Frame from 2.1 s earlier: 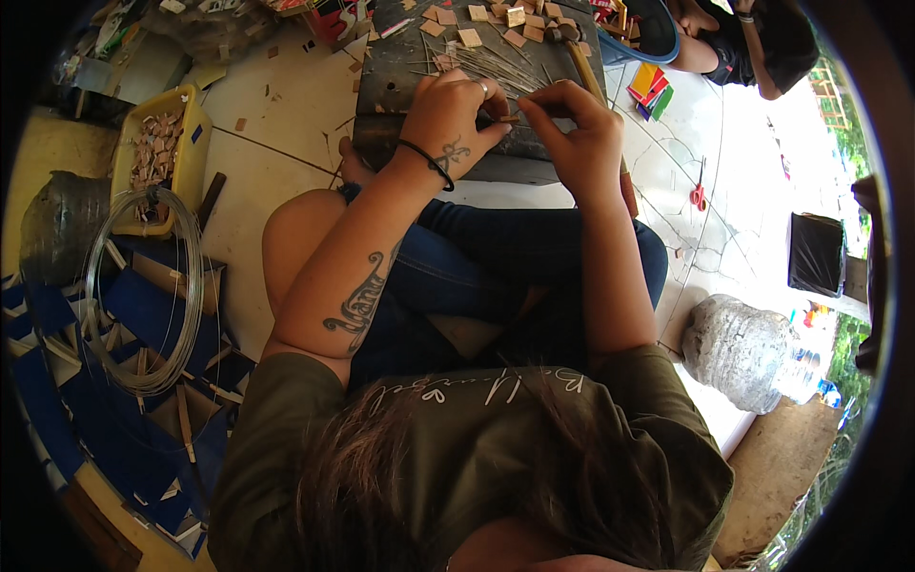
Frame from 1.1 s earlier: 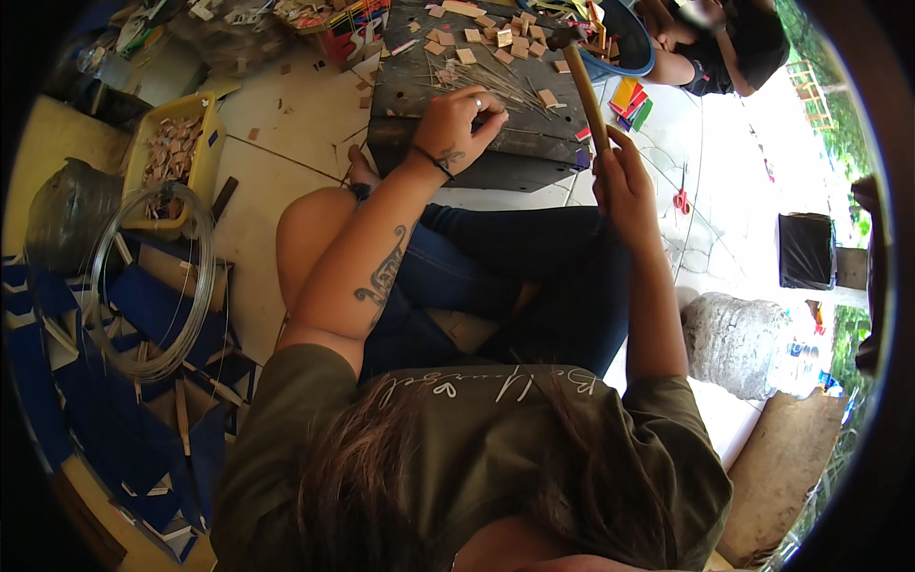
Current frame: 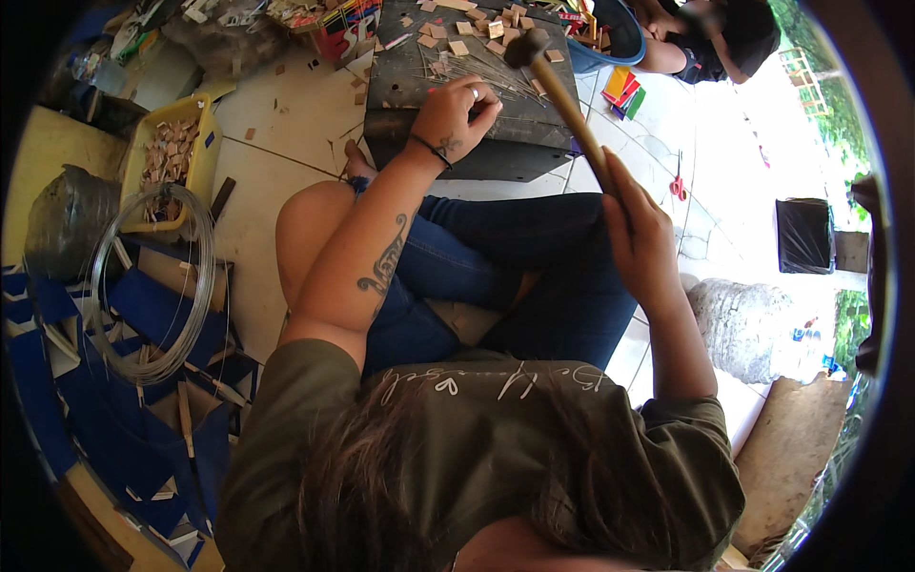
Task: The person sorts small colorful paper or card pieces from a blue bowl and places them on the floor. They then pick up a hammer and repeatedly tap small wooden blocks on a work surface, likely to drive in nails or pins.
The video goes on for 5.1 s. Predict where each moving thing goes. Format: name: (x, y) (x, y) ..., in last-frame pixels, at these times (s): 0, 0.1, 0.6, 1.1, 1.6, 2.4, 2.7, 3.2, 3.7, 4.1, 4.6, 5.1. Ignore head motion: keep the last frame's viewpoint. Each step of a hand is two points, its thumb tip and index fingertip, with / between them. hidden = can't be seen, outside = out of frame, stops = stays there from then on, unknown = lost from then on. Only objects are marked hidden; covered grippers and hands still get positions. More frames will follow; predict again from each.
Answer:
wooden-handled hammer: (572, 119) (569, 124) (569, 107) (548, 66) (548, 66) (566, 107) (583, 117) (573, 119) (582, 112) (583, 148) (543, 163) (559, 164)
small square wooden piece: hidden hidden hidden (515, 109) (508, 105) hidden hidden hidden hidden hidden hidden (453, 116)
thin metal wire pin: hidden hidden hidden (518, 96) (514, 91) hidden hidden hidden hidden hidden (480, 113) (480, 114)
left hand: (497, 105)/(491, 107) (496, 105)/(492, 107) (506, 110)/(500, 110) (520, 110)/(520, 121) (507, 104)/(510, 130) (503, 110)/(495, 106) (504, 105)/(493, 106) (502, 106)/(492, 106) (501, 107)/(490, 107) (479, 116)/(463, 111) (463, 132)/(468, 118) (461, 125)/(462, 116)
right hand: (609, 197)/(608, 150) (605, 196)/(602, 152) (580, 130)/(590, 103) (527, 83)/(528, 83) (527, 74)/(520, 89) (580, 157)/(588, 122) (603, 188)/(601, 157) (606, 205)/(609, 155) (609, 194)/(609, 152) (600, 220)/(604, 186) (570, 228)/(568, 185) (586, 227)/(584, 186)

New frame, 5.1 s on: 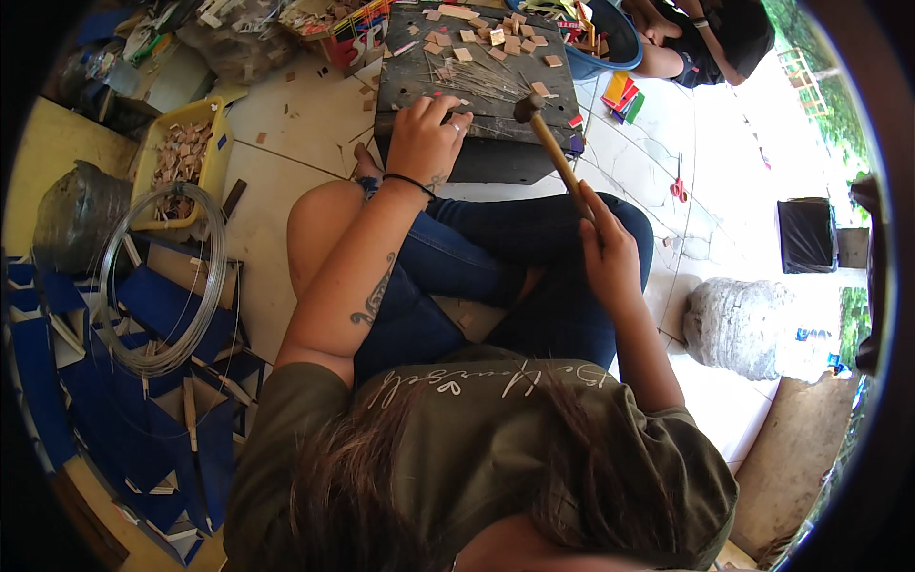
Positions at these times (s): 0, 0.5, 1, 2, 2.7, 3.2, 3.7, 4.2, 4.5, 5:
wooden-handled hammer: (559, 162) (539, 150) (528, 148) (555, 151) (532, 147) (545, 145) (579, 136) (569, 125) (557, 136) (557, 136)
left hand: (465, 126)/(466, 118) (455, 128)/(458, 122) (456, 120)/(452, 114) (452, 123)/(451, 113) (454, 128)/(452, 123) (455, 127)/(452, 122) (490, 109)/(481, 110) (498, 107)/(489, 109) stops
right hand: (586, 221)/(583, 181) (569, 214)/(565, 174) (558, 209)/(551, 169) (577, 212)/(577, 177) (561, 210)/(557, 169) (571, 206)/(571, 166) (595, 204)/(602, 162) (602, 198)/(598, 151) stops

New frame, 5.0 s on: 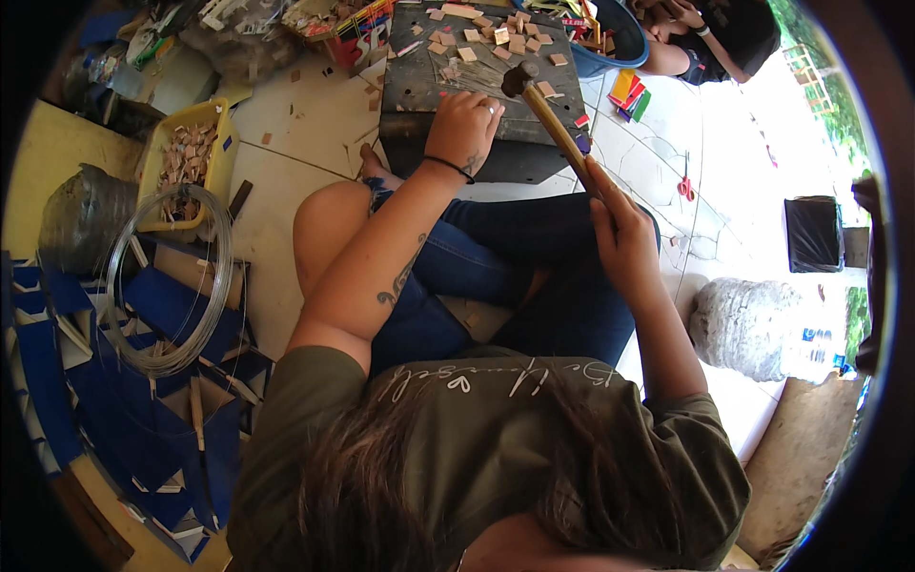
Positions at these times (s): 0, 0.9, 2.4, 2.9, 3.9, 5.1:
wooden-handled hammer: (562, 137) (558, 75) stops
left hand: (501, 109)/(494, 112) (188, 146)/(180, 148) (485, 120)/(480, 113) stops
right hand: (601, 200)/(599, 156) (502, 88)/(510, 77) (525, 104)/(519, 100) (510, 103)/(511, 97) (501, 101)/(509, 95) (496, 103)/(505, 99)

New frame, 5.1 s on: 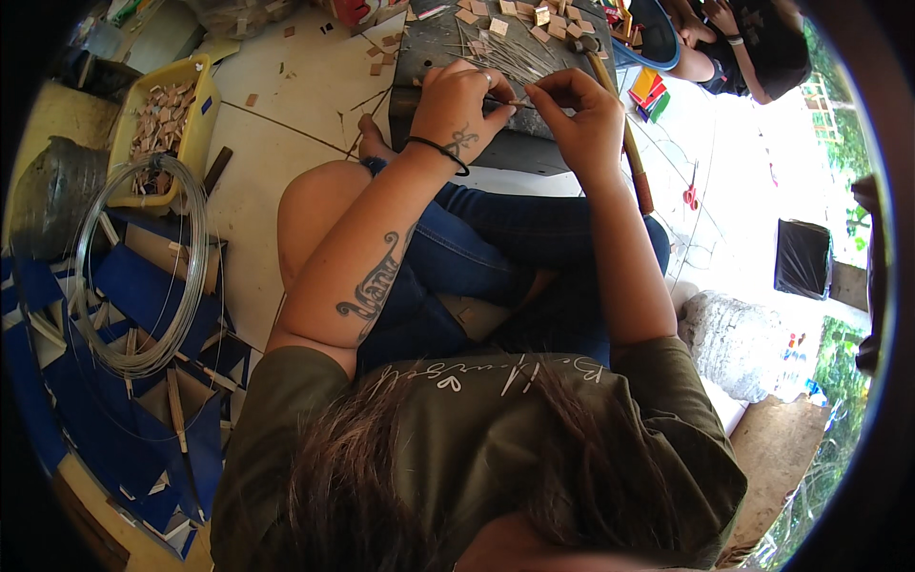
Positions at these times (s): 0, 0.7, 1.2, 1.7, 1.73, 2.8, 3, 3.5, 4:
wooden-handled hammer: (606, 83) (606, 83) (606, 83) (606, 83) (607, 84) (619, 110) (619, 138) (623, 150) (612, 157)
right hand: (531, 91)/(541, 88) (523, 94)/(532, 91) (538, 90)/(545, 87) (533, 93)/(540, 92) (533, 93)/(540, 92) (627, 152)/(633, 127) (637, 201)/(629, 165) (643, 232)/(644, 178) (638, 231)/(634, 177)

